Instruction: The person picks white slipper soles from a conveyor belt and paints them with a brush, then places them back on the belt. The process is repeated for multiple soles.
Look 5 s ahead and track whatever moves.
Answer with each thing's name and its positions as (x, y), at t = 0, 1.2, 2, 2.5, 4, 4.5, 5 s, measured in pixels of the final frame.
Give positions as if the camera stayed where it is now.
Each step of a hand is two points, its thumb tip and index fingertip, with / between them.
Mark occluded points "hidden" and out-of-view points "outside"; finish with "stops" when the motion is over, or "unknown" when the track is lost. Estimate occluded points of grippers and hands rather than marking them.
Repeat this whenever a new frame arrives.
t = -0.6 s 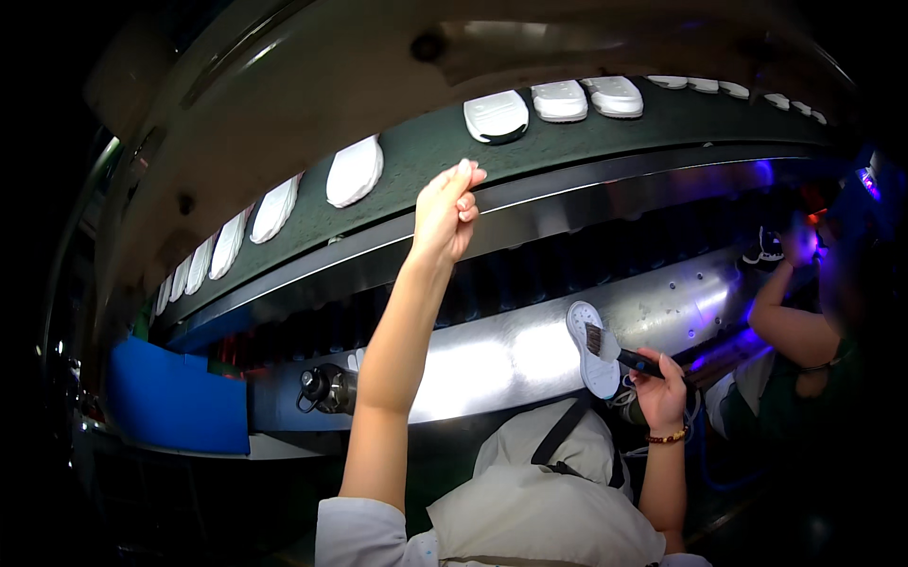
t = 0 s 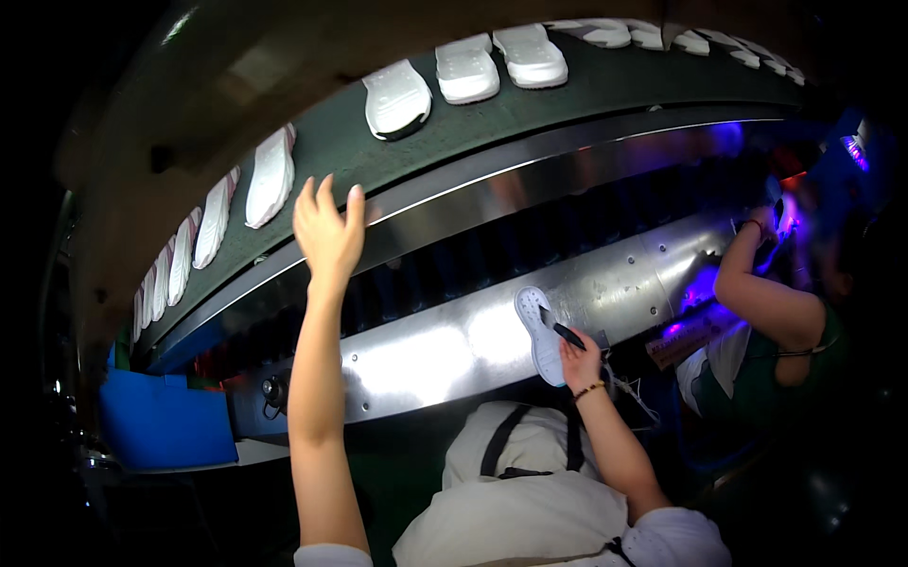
white slipper sole: (465, 68) (465, 68) (465, 68) (465, 68) (465, 68) (465, 68) (443, 75)
left hand: (360, 194)/(330, 176) (312, 257)/(288, 228) (327, 271)/(302, 241) (322, 273)/(299, 242) (405, 418)/(406, 418) (413, 405)/(392, 397) (437, 366)/(419, 355)
right hand: (580, 331)/(573, 328) (490, 521)/(504, 518) (489, 467)/(497, 459) (496, 461)/(507, 451) (562, 387)/(567, 391) (570, 406)/(575, 404) (458, 114)/(440, 88)

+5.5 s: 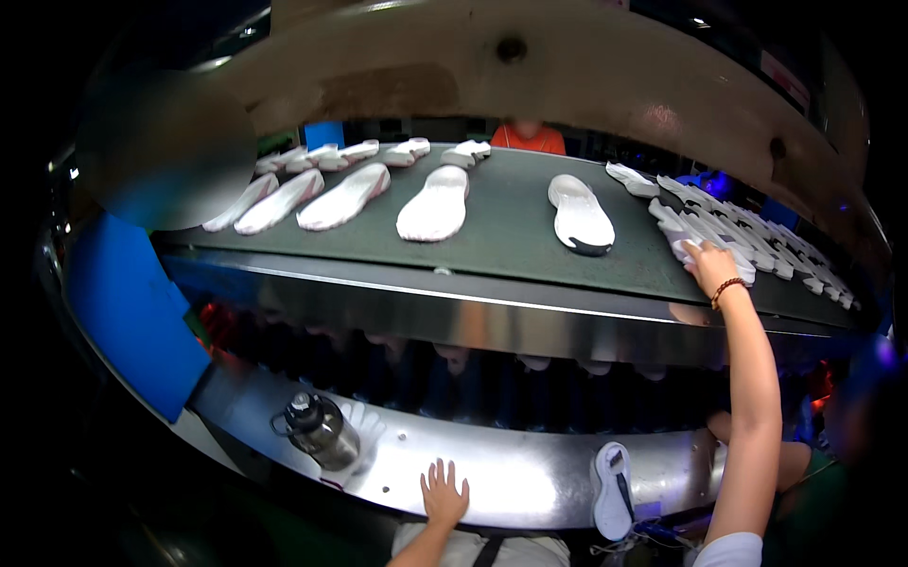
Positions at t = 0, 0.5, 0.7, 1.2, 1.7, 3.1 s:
black-handled brush with hose: (621, 483) (621, 483) (621, 483) (621, 483) (617, 485) (585, 440)
white slipper sole: (684, 238) (608, 221) (638, 232) (544, 464) (471, 488) (552, 488)
white sole with black tip: (579, 214) (556, 209) (543, 208) stops
right hand: (687, 266)/(682, 244) (611, 255)/(603, 248) (636, 286)/(629, 275) (531, 564)/(535, 548) (632, 502)/(613, 497) (589, 442)/(589, 433)

